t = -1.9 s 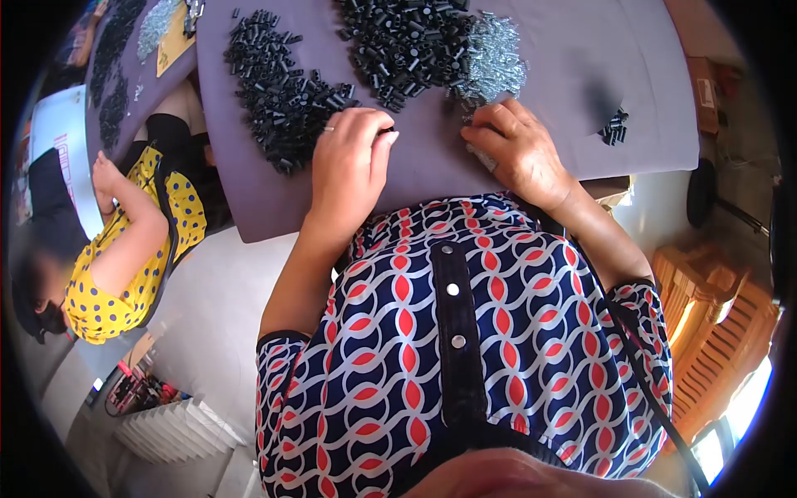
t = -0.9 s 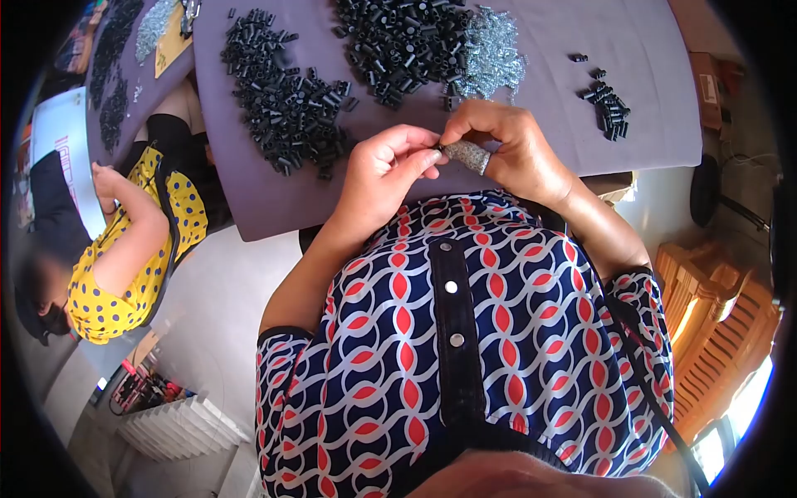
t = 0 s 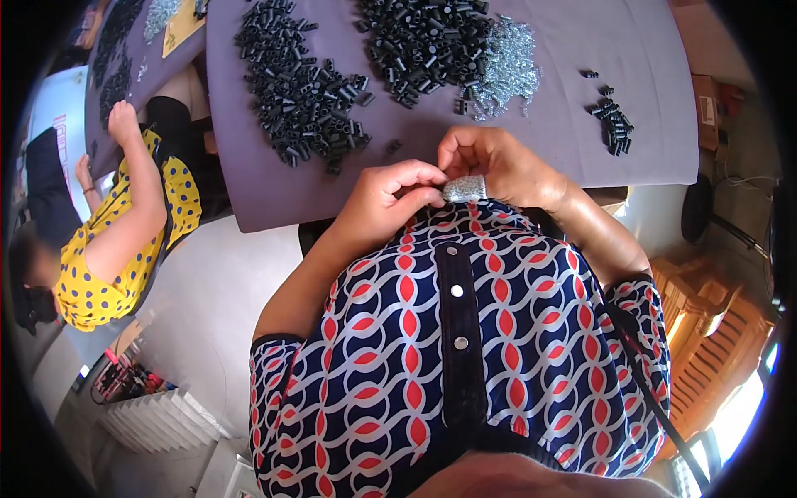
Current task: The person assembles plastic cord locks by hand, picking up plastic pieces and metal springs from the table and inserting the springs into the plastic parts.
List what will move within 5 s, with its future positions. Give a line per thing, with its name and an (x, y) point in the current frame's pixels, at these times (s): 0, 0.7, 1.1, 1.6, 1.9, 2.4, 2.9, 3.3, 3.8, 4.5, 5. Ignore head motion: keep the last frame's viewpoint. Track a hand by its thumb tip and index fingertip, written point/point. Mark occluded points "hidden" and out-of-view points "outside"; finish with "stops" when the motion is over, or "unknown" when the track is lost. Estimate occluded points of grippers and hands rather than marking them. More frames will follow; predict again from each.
black plastic cord lock body: (441, 188) (412, 167) (407, 161) (409, 162) (409, 163) (404, 149) (441, 143) (449, 142) (441, 133) (462, 132) (476, 153)
black plastic cord lock plunger: hidden hidden hidden (420, 116) (420, 116) (427, 122) (455, 132) (457, 141) (448, 131) hidden hidden
left hand: (434, 194)/(443, 182) (404, 171)/(413, 160) (402, 166)/(409, 155) (403, 169)/(411, 157) (402, 169)/(410, 157) (399, 153)/(406, 143) (438, 148)/(444, 137) (443, 146)/(450, 137) (438, 140)/(437, 129) (455, 136)/(463, 132) (464, 148)/(482, 153)
right hand: (448, 196)/(442, 174) (458, 116)/(433, 91) (428, 138)/(403, 117) (467, 118)/(439, 94) (442, 123)/(427, 108) (434, 133)/(423, 113) (466, 138)/(453, 126) (479, 148)/(464, 131) (453, 142)/(452, 129) (448, 158)/(446, 103) (461, 178)/(450, 127)

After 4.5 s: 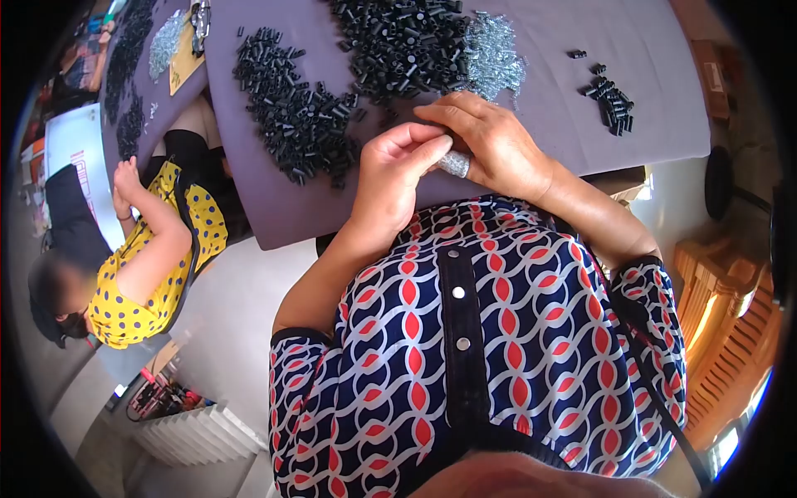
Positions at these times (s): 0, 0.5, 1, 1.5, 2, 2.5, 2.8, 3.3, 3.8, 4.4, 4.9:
black plastic cord lock body: (446, 134) (461, 153) hidden hidden hidden hidden hidden hidden hidden hidden hidden
black plastic cord lock body: hidden hidden hidden hidden (359, 152) (393, 154) (425, 157) (431, 159) (418, 168) (407, 165) (419, 160)
black plastic cord lock plunger: hidden hidden (406, 137) (406, 137) (406, 137) (406, 137) (406, 137) (406, 137) (406, 137) (412, 149) (432, 146)
left hand: (438, 139)/(447, 134) (447, 150)/(467, 152) (386, 141)/(376, 119) (391, 159)/(384, 138) (359, 155)/(356, 142) (389, 159)/(390, 147) (425, 165)/(420, 149) (430, 178)/(429, 163) (415, 175)/(417, 161) (405, 172)/(407, 161) unknown
right hand: (437, 161)/(425, 109) (449, 180)/(431, 131) (551, 90)/(557, 49) (462, 112)/(439, 93) (456, 121)/(435, 107) (450, 139)/(441, 128) (440, 152)/(431, 139) (438, 171)/(430, 153) (433, 147)/(410, 131) (432, 151)/(416, 140) (441, 155)/(428, 144)

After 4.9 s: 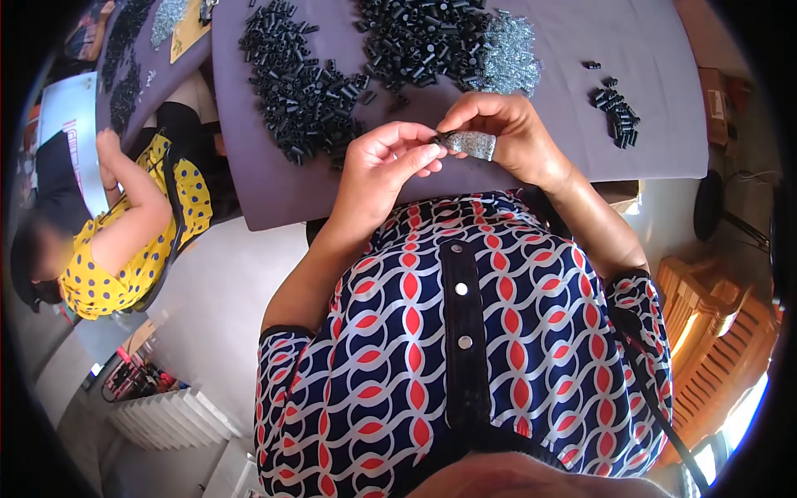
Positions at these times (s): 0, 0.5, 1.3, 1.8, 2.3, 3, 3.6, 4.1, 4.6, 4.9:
black plastic cord lock body: (428, 148) (443, 143) (443, 119) (457, 122) hidden hidden hidden hidden hidden hidden
right hand: (454, 145)/(441, 132) (462, 151)/(445, 136) (446, 142)/(422, 91) (450, 156)/(436, 103) (457, 164)/(448, 123) (496, 123)/(517, 55) (476, 88)/(493, 20) (486, 79)/(513, 18) (514, 70)/(537, 19) (516, 67)/(537, 19)

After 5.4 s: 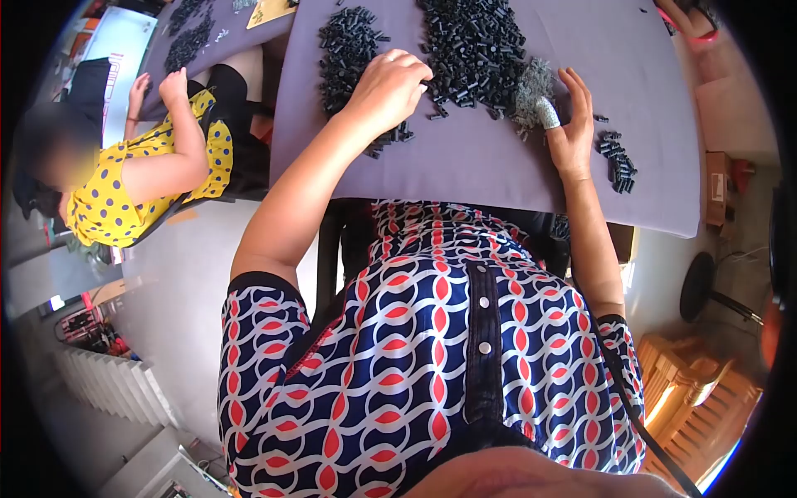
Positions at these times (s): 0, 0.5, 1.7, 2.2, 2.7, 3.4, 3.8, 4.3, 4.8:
black plastic cord lock body: hidden hidden hidden hidden hidden (435, 139) (462, 153) (445, 160) (444, 165)
left hand: (419, 85)/(423, 76) (406, 100)/(413, 85) (433, 124)/(441, 109) (426, 112)/(435, 97) (433, 121)/(434, 107) (439, 146)/(437, 135) (457, 157)/(464, 145) (442, 167)/(448, 157) (438, 169)/(445, 161)
right hand: (543, 105)/(562, 71) (543, 106)/(560, 72) (545, 105)/(557, 76) (542, 104)/(556, 78) (540, 110)/(547, 85) (463, 127)/(459, 116) (480, 147)/(479, 127) (513, 143)/(511, 125) (471, 164)/(468, 154)

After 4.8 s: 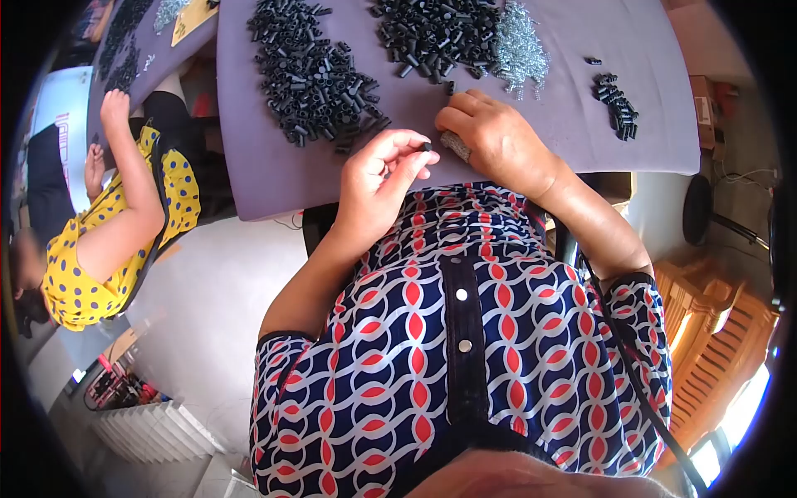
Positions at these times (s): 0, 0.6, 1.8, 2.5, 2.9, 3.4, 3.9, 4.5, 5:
black plastic cord lock body: (426, 147) (454, 162) (464, 138) (464, 156) (468, 170) (473, 163) (454, 137) stops
left hand: (421, 154)/(426, 142) (449, 167)/(452, 160) (445, 132)/(452, 127) (458, 161)/(461, 151) (461, 177)/(464, 166) (468, 171)/(469, 163) (446, 143)/(453, 138) (445, 142)/(448, 134) (450, 147)/(453, 135)
right hand: (458, 139)/(453, 128) (474, 169)/(468, 154) (481, 152)/(478, 134) (485, 163)/(481, 147) (501, 176)/(487, 164) (488, 176)/(478, 162) (487, 170)/(458, 131) (504, 99)/(484, 76) (466, 143)/(456, 122)

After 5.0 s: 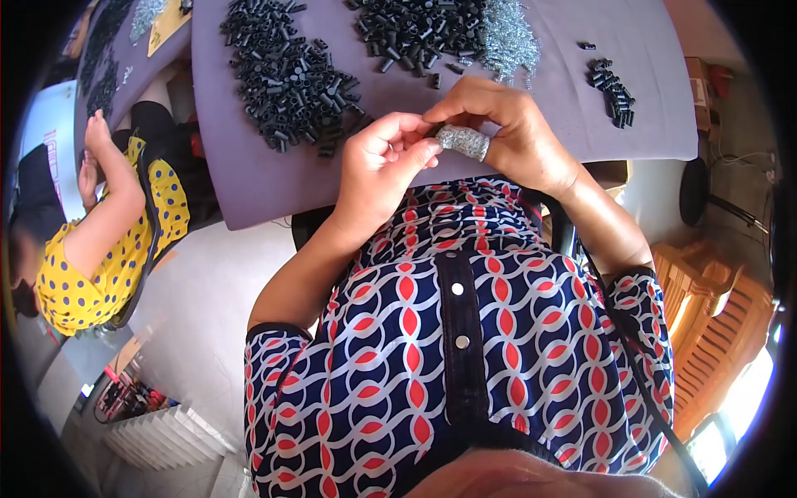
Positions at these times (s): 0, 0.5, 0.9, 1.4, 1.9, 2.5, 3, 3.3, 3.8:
black plastic cord lock body: (433, 131) (440, 137) (425, 128) (420, 127) (421, 126) (447, 139) (447, 144) (461, 181) (420, 136)
left hand: (432, 141)/(435, 129) (436, 147)/(435, 137) (420, 136)/(425, 122) (416, 134)/(423, 122) (419, 132)/(424, 120) (443, 150)/(448, 132) (445, 151)/(449, 141) (455, 188)/(460, 176) (417, 147)/(422, 134)
right hand: (449, 136)/(436, 114) (478, 114)/(474, 102) (471, 113)/(461, 88) (557, 105)/(548, 83) (539, 100)/(533, 79) (474, 144)/(466, 130) (465, 146)/(458, 137) (469, 187)/(460, 163) (463, 104)/(454, 88)

